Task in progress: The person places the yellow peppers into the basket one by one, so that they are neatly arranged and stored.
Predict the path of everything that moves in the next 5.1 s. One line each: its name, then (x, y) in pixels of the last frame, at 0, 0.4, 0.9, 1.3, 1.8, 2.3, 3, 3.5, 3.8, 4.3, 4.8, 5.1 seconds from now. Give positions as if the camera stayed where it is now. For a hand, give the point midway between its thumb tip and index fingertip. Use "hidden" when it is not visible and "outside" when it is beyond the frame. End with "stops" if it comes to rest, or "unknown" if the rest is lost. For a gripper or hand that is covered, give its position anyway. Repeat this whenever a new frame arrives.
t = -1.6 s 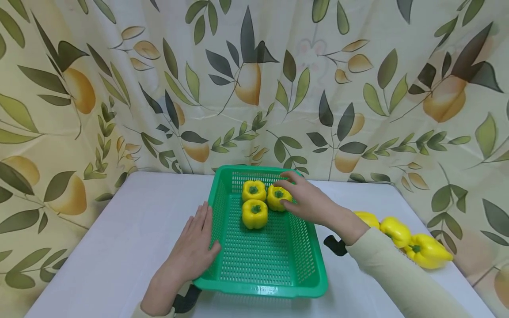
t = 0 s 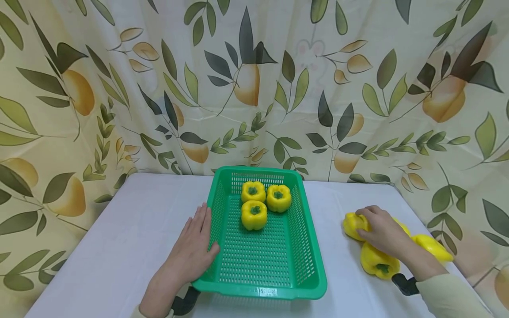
yellow bell pepper: (357, 225) (356, 225) (354, 225) (354, 226) (353, 225) (347, 219) (339, 212) (335, 202) (329, 198) (312, 196) (297, 199) (290, 203)
right hand: (363, 224) (363, 225) (362, 226) (362, 226) (361, 225) (355, 216) (347, 209) (346, 201) (340, 196) (325, 195) (308, 199) (299, 202)

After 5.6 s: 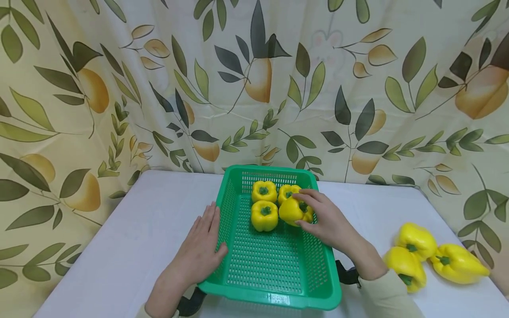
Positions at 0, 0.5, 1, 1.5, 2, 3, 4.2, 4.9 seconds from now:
yellow bell pepper: (406, 269) (406, 269) (406, 269) (406, 269) (406, 269) (406, 269) (406, 269) (403, 279)
right hand: (304, 209) (300, 215) (297, 216) (298, 220) (298, 217) (342, 224) (397, 269) (392, 263)

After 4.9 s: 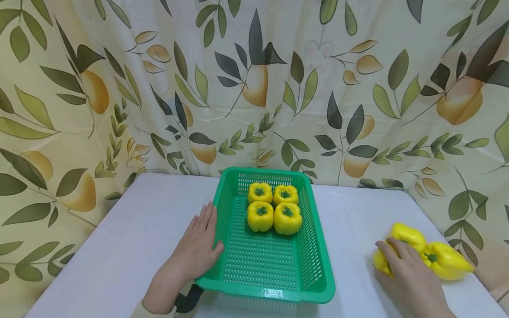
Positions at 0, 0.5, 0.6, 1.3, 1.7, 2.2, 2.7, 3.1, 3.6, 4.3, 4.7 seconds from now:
yellow bell pepper: (389, 262) (387, 258) (384, 255) (382, 253) (379, 251) (377, 250) (374, 247) (368, 239) (356, 222) (336, 210) (323, 213)
right hand: (383, 260) (381, 256) (379, 255) (385, 245) (379, 241) (377, 241) (374, 239) (367, 231) (357, 217) (339, 207) (326, 210)

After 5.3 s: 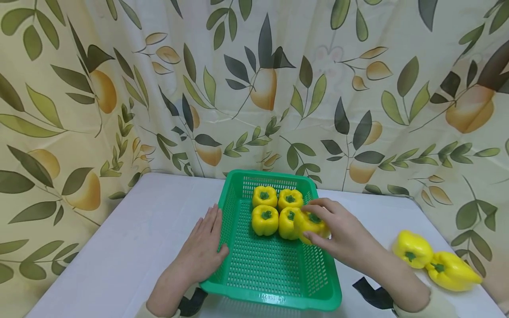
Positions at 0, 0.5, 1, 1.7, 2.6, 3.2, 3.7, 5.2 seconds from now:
yellow bell pepper: (313, 225) (300, 229) (284, 232) (270, 242) (265, 246) stops
right hand: (311, 222) (296, 226) (285, 233) (272, 246) (268, 251) (277, 240) (306, 225) (377, 237)

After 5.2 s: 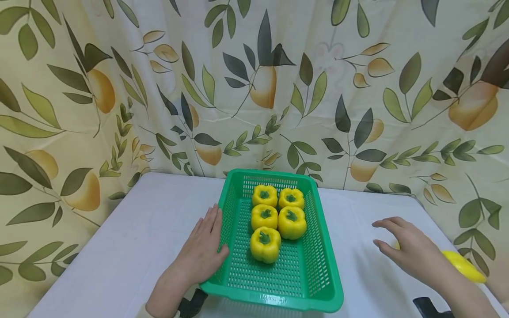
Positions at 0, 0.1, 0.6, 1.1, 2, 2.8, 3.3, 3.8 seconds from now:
yellow bell pepper: (398, 246) (398, 246) (406, 244) (408, 244) (406, 240) (406, 242) (398, 244) (399, 245)
right hand: (379, 236) (383, 237) (407, 239) (417, 244) (410, 240) (412, 245) (404, 245) (403, 243)

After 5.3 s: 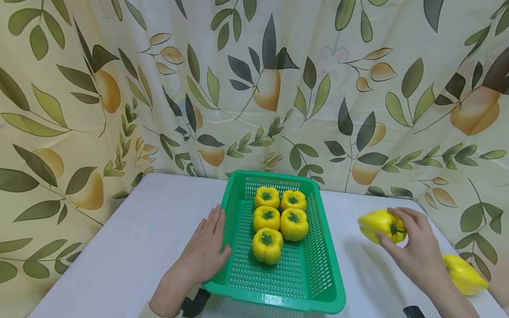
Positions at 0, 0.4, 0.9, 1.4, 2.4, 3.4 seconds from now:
yellow bell pepper: (383, 226) (374, 223) (354, 217) (335, 218) (312, 231) (299, 246)
right hand: (391, 223) (384, 219) (364, 214) (343, 215) (317, 229) (301, 250)

